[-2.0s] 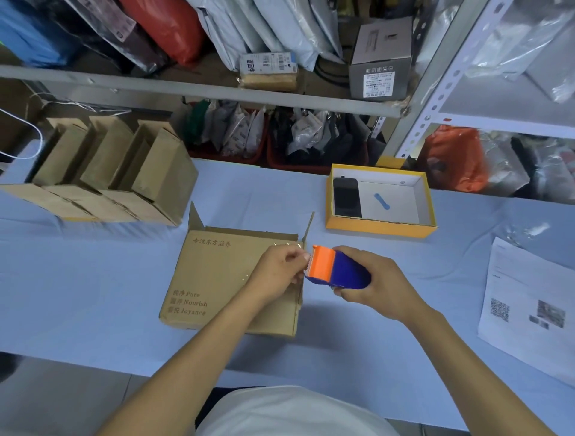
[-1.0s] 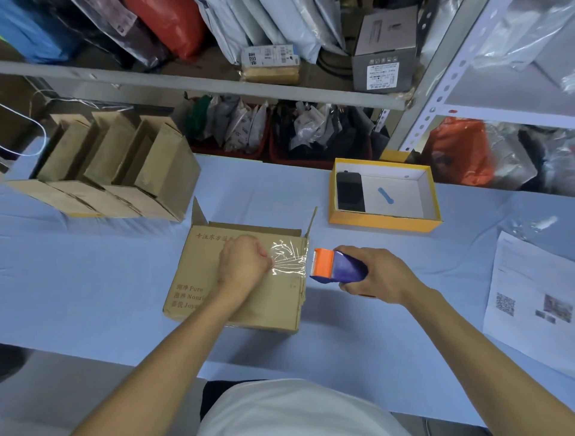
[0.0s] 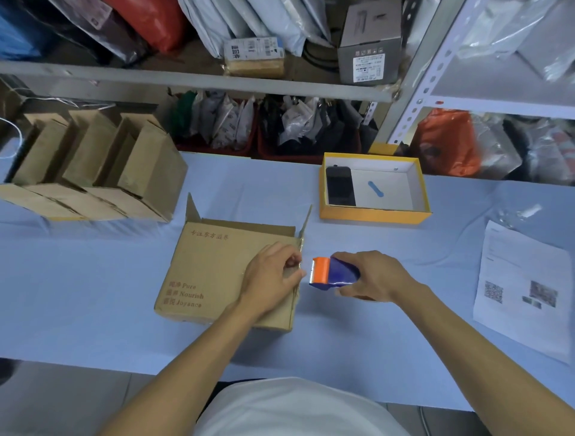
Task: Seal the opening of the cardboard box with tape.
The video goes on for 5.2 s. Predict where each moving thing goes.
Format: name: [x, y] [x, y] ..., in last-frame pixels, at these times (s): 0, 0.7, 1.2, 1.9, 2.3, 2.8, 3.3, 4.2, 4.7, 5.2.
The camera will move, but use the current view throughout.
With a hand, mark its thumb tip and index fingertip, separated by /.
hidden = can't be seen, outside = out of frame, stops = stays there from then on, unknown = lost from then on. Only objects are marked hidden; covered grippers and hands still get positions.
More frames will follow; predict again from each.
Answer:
orange and blue tape dispenser: [334, 272] [347, 263] [339, 267] [335, 281] [339, 283] [334, 289] [339, 283] [337, 289] [325, 301] [332, 312]
left hand: [303, 270]/[299, 264] [300, 260]/[308, 265] [301, 264]/[302, 260] [245, 276]/[236, 281] [294, 288]/[293, 285] [301, 296]/[306, 284] [300, 287]/[301, 293] [258, 291]/[254, 301] [274, 304]/[270, 301] [290, 317]/[292, 310]
right hand: [334, 293]/[331, 259] [338, 287]/[342, 248] [327, 301]/[331, 253] [334, 310]/[330, 271] [335, 314]/[332, 277] [334, 317]/[332, 281] [335, 314]/[337, 276] [331, 333]/[329, 284] [321, 339]/[318, 297] [332, 345]/[329, 307]

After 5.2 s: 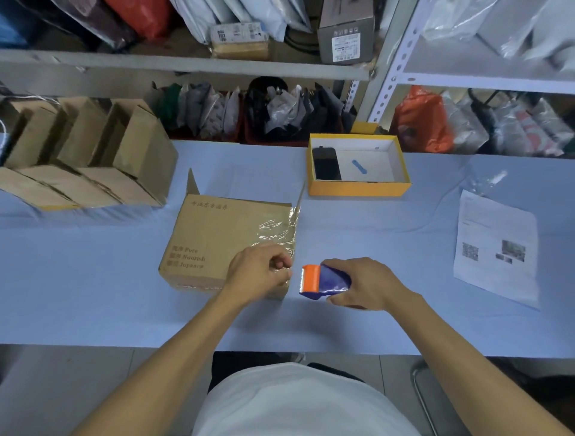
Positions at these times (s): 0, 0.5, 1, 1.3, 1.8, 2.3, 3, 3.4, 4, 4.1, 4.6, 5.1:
cardboard box with red printed text: [230, 244] [229, 246] [230, 243] [230, 244] [209, 253] [209, 260] [247, 282] [241, 274] [240, 276] [240, 276] [244, 277] [227, 278]
orange and blue tape dispenser: [325, 280] [314, 278] [314, 253] [332, 263] stops
left hand: [287, 273]/[289, 266] [285, 274]/[288, 266] [287, 273]/[282, 270] [286, 279]/[279, 274] [247, 307]/[229, 276] [241, 300]/[218, 276] [179, 258]/[187, 255] [187, 244]/[189, 241] [170, 266]/[170, 257] [171, 264]/[170, 254] [179, 263]/[176, 254] [160, 268]/[158, 260]
right hand: [327, 296]/[322, 265] [310, 297]/[315, 272] [323, 253]/[320, 241] [289, 205]/[284, 194] [262, 262]/[237, 239] [262, 271]/[235, 259] [217, 233]/[216, 238] [205, 230]/[203, 232] [192, 263]/[190, 239] [207, 261]/[211, 237] [191, 259]/[189, 247] [206, 211]/[213, 199]

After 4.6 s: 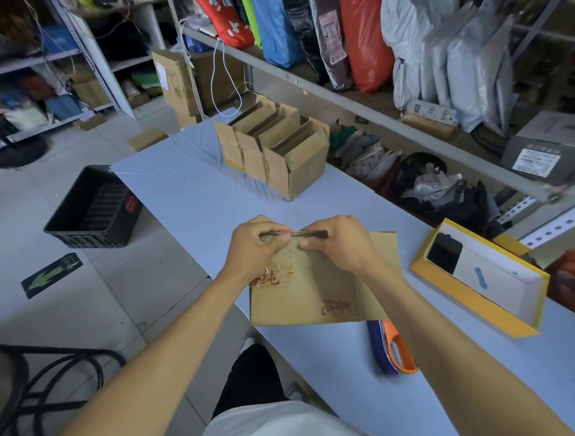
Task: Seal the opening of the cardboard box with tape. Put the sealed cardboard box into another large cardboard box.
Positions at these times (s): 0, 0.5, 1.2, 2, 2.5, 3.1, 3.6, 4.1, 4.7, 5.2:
cardboard box with red printed text: [322, 279] [312, 268] [288, 253] [197, 202] [169, 153] [214, 122] [236, 125] [226, 121] stops
left hand: [288, 236]/[291, 229] [277, 230]/[280, 225] [286, 258]/[280, 246] [134, 191]/[119, 175] [99, 124]/[89, 112] [159, 95]/[160, 75] [176, 102]/[182, 82] [167, 121]/[173, 95] [221, 146]/[231, 128] [205, 152]/[214, 135]
right hand: [297, 239]/[300, 232] [329, 215]/[338, 211] [326, 267]/[340, 242] [179, 212]/[215, 162] [140, 134]/[152, 96] [192, 102]/[205, 81] [195, 100]/[205, 99] [181, 120]/[207, 119] [216, 135]/[238, 134] [207, 143]/[222, 145]

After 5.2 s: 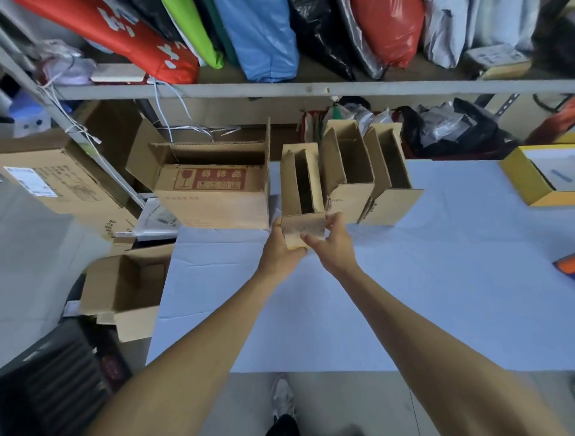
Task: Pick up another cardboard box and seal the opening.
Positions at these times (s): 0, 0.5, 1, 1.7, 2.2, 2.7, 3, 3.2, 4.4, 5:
orange and blue tape dispenser: [566, 265] [566, 265] [566, 265] [566, 265] outside outside outside stops
small cardboard box with yellow tape: [303, 196] [386, 293] [532, 293] [549, 248] [545, 262] [560, 261] [551, 262] [559, 262] [562, 256] [547, 257]
left hand: [308, 247]/[285, 217] [404, 332]/[378, 284] [536, 295]/[502, 243] [545, 243]/[505, 215] [541, 256]/[512, 229] outside/[542, 220] [547, 253]/[497, 234] [542, 253]/[512, 226] [551, 255]/[520, 221] outside/[547, 238]
right hand: [302, 234]/[323, 223] [388, 322]/[428, 273] outside outside outside outside outside/[571, 247] outside outside outside/[568, 244]

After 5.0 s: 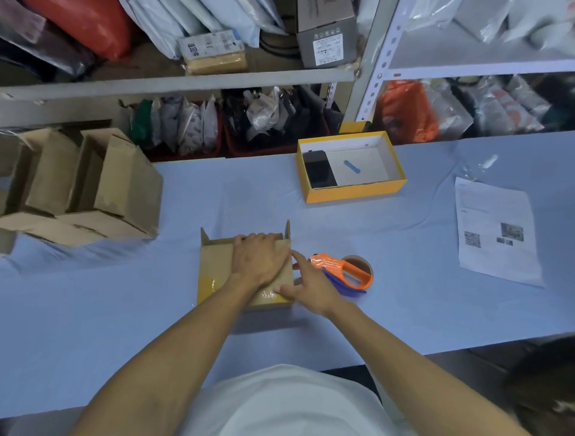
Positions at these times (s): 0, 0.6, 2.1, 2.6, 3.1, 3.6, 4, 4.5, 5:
orange and blue tape dispenser: [343, 274] [343, 274] [331, 267] [336, 261] [325, 264] [322, 268] [322, 268] [337, 272] [338, 267]
small cardboard box with yellow tape: [244, 271] [234, 290] [256, 282] stops
left hand: [284, 244]/[276, 244] [288, 274]/[283, 265] [297, 254]/[283, 238] [290, 250]/[293, 255] [301, 247]/[309, 251] [300, 276]/[305, 258] [305, 266]/[306, 257] [268, 261]/[276, 257] [265, 266]/[267, 269]
right hand: [277, 289]/[286, 252] [289, 255]/[285, 248] [328, 274]/[319, 260] [330, 282]/[339, 249] [320, 284]/[326, 245] [316, 290]/[321, 247] [318, 289]/[323, 247] [336, 290]/[336, 249] [336, 282]/[336, 246]

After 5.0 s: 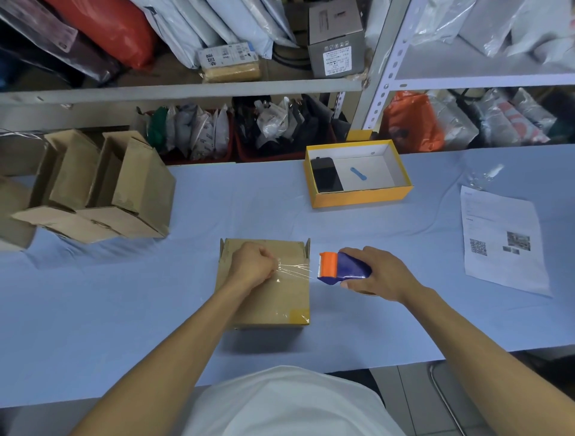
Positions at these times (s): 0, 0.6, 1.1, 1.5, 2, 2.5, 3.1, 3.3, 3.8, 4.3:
orange and blue tape dispenser: [343, 268] [339, 272] [337, 270] [340, 272] [328, 274] [352, 274] [348, 292] [344, 289] [335, 291] [325, 293]
left hand: [272, 264]/[274, 267] [288, 262]/[292, 262] [265, 270]/[270, 269] [296, 274]/[299, 275] [311, 282]/[305, 273] [308, 274]/[314, 270] [276, 282]/[283, 290] [272, 281]/[275, 291] [310, 295]/[308, 296] [306, 293]/[309, 291]
right hand: [341, 282]/[341, 248] [339, 286]/[336, 254] [338, 285]/[336, 252] [342, 288]/[341, 254] [331, 288]/[332, 265] [348, 293]/[350, 262] [346, 312]/[344, 277] [343, 308]/[342, 271] [336, 309]/[333, 274] [328, 308]/[328, 283]

